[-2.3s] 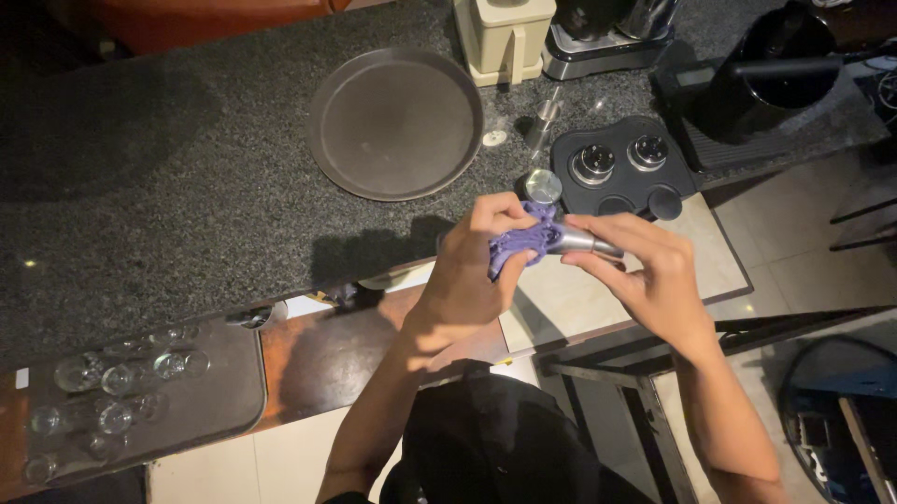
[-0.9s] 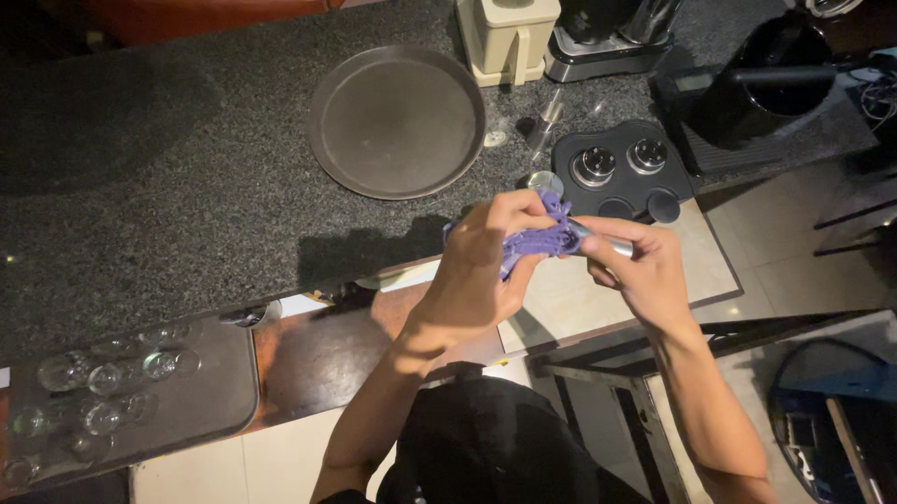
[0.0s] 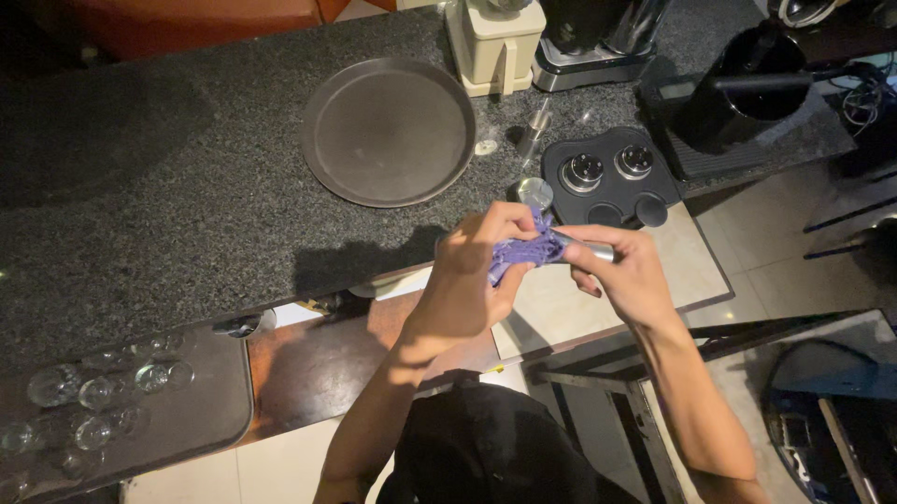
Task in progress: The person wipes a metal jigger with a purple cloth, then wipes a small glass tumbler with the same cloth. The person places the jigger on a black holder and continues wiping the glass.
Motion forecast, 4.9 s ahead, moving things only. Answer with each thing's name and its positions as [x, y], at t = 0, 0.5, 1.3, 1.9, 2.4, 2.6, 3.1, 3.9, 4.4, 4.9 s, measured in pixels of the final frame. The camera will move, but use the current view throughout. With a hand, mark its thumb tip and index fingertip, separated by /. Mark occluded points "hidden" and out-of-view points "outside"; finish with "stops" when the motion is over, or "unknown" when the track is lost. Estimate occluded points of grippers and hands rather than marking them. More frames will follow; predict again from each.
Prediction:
purple checked cloth: [527, 249] [517, 247] [523, 222] [542, 247] [518, 242] [535, 228] [554, 234] [538, 262] [470, 273] [346, 254]
steel double-ended jigger: [583, 251] [582, 253] [577, 237] [590, 218] [555, 247] [536, 243] [528, 258] [491, 230] [422, 220] [265, 191]
left hand: [532, 262]/[528, 224] [534, 258]/[520, 215] [525, 237]/[497, 193] [540, 260]/[530, 226] [520, 237]/[504, 211] [549, 264]/[525, 219] [522, 247]/[521, 211] [504, 246]/[485, 209] [434, 233]/[414, 197] [284, 203]/[262, 173]
right hand: [560, 249]/[551, 229] [562, 265]/[563, 231] [567, 251]/[590, 215] [570, 230]/[607, 199] [580, 247]/[553, 201] [557, 248]/[538, 211] [581, 246]/[545, 216] [528, 280]/[538, 254] [461, 289]/[471, 256] [362, 275]/[352, 243]

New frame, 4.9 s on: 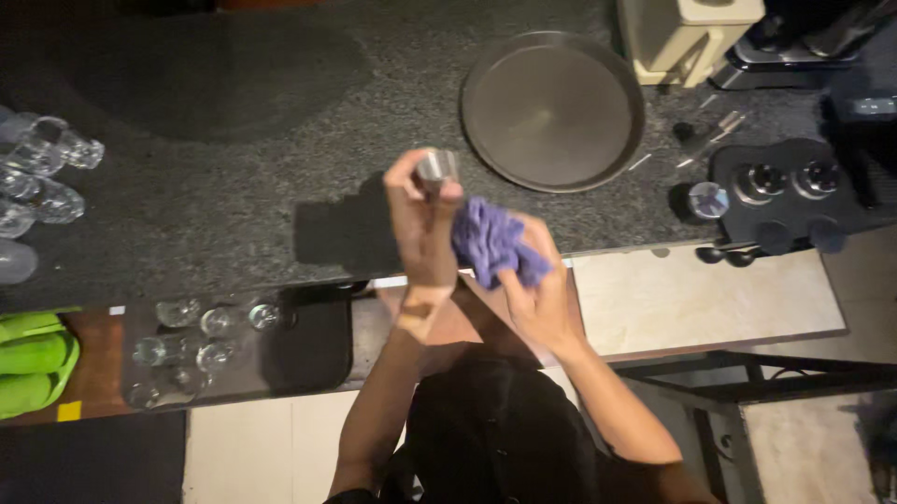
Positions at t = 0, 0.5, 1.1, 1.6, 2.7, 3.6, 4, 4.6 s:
purple checked cloth: [493, 244] [374, 151] [352, 191] stops
steel double-ended jigger: [436, 175] [362, 188] [452, 201] [627, 162] [738, 116] stops
small shaker with round metal lid: [705, 200] [705, 200] [705, 200] [705, 200] [705, 200] [705, 200] [693, 194] [702, 165]
left hand: [454, 189]/[427, 156] [385, 200]/[351, 170] [460, 208]/[433, 162] [612, 176]/[606, 139] [683, 150]/[688, 116] [686, 183]/[676, 135] [660, 229]/[670, 181] [680, 214]/[687, 144]
right hand: [501, 265]/[496, 233] [388, 189]/[365, 144] [459, 236]/[469, 188] [629, 185]/[662, 143] [723, 130]/[742, 91] [732, 145]/[763, 92] [681, 225]/[691, 180] [730, 208]/[770, 167]

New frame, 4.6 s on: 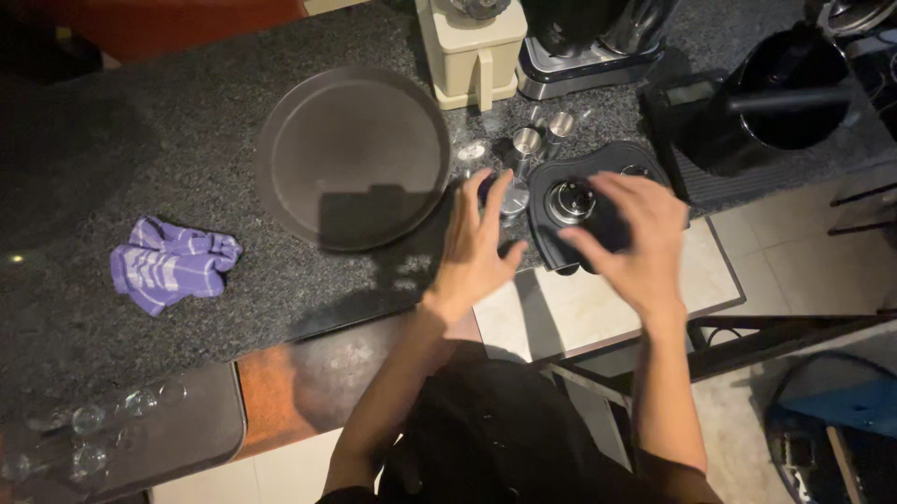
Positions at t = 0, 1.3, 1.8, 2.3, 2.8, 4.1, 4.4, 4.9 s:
purple checked cloth: [171, 263] [171, 263] [171, 263] [171, 263] [171, 263] [171, 263] [138, 256] [164, 241]
small shaker with round metal lid: [513, 197] [487, 196] stops
small clear glass tumbler: outside outside outside outside [168, 157] [159, 269] [160, 277] [131, 294]
left hand: [523, 241]/[506, 172] [544, 289]/[557, 271] [417, 251]/[405, 224] [295, 193]/[258, 168] [231, 187]/[200, 170] [226, 260]/[220, 245] [190, 266]/[191, 252] [217, 280]/[207, 263]
right hand: [568, 233]/[598, 187] [693, 313]/[728, 314] [504, 251]/[567, 224] [325, 179]/[358, 119] [206, 179]/[232, 109] [270, 214]/[322, 181] [240, 270]/[244, 202] [267, 223]/[275, 199]

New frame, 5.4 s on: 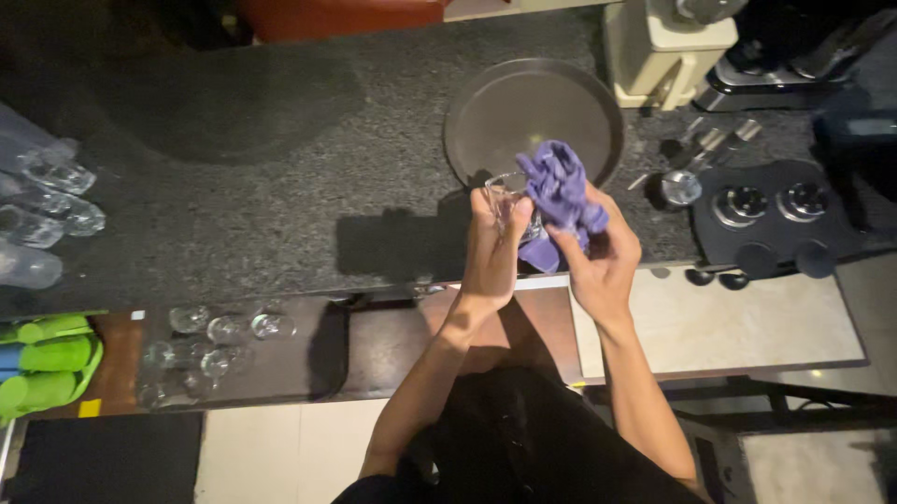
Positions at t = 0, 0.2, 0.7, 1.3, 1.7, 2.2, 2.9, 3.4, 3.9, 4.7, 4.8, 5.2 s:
purple checked cloth: [559, 196] [614, 193] [638, 238] [638, 222] [660, 178] [636, 184] [641, 200] [642, 207] [659, 188] [656, 180] [650, 180] [620, 174]
small clear glass tumbler: [510, 203] [564, 199] [605, 183] [599, 183] [605, 188] [605, 181] [597, 188] [602, 193] [622, 204] [635, 210] [647, 217] [657, 208]
left hand: [523, 205]/[514, 203] [575, 205]/[559, 196] [607, 200]/[596, 174] [602, 201]/[584, 179] [611, 200]/[592, 187] [610, 200]/[589, 176] [607, 199]/[591, 189] [613, 209]/[594, 193] [626, 224]/[610, 197] [644, 237]/[617, 189] [650, 252]/[625, 194] [646, 229]/[631, 177]
right hand: [550, 229]/[576, 188] [606, 214]/[637, 177] [653, 249]/[640, 230] [636, 253]/[668, 184] [645, 199]/[679, 168] [628, 212]/[643, 184] [635, 229]/[663, 193] [647, 228]/[662, 205] [657, 217]/[680, 186] [653, 213]/[667, 189] [649, 209]/[672, 182] [640, 217]/[656, 200]

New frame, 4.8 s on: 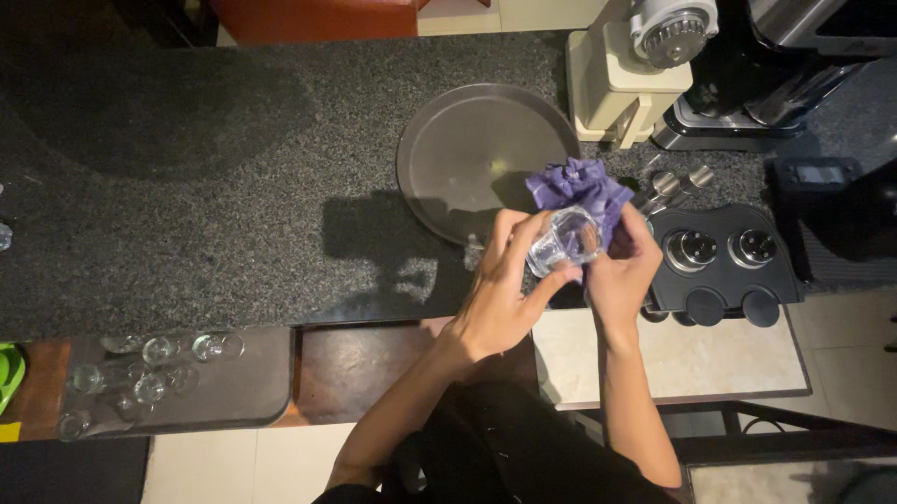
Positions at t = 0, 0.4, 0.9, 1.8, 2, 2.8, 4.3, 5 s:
purple checked cloth: [582, 192] [547, 188] [548, 198] [550, 213] [546, 204] [560, 224] [557, 223] [571, 227]
small clear glass tumbler: [563, 241] [577, 230] [577, 234] [600, 220] [594, 219] [611, 206] [614, 206] [629, 209]
left hand: [574, 273]/[549, 213] [567, 250]/[549, 198] [573, 254]/[558, 196] [553, 241]/[542, 197] [551, 225]/[544, 188] [563, 251]/[550, 205] [559, 264]/[549, 192] [563, 273]/[565, 202]
right hand: [579, 223]/[600, 195] [570, 232]/[584, 215] [583, 259]/[574, 210] [599, 233]/[589, 199] [582, 236]/[590, 197] [594, 223]/[605, 190] [589, 219]/[630, 167] [616, 219]/[639, 177]

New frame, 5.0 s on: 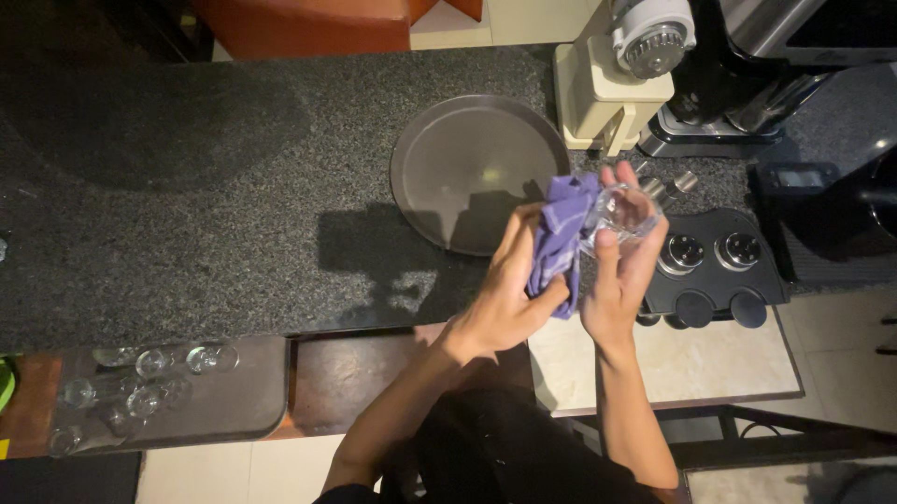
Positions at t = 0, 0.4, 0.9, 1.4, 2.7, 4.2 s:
purple checked cloth: [563, 235] [566, 240] [554, 233] [545, 223] [563, 244] [570, 250]
small clear glass tumbler: [618, 218] [623, 219] [602, 229] [586, 236] [610, 237] [616, 262]
left hand: [557, 279]/[558, 211] [561, 286]/[557, 212] [559, 266]/[546, 200] [546, 266]/[528, 191] [560, 284]/[544, 219] [545, 288]/[568, 230]
right hand: [606, 228]/[627, 188] [611, 230]/[628, 190] [587, 245]/[601, 205] [569, 253]/[585, 213] [596, 240]/[606, 204] [579, 275]/[606, 224]

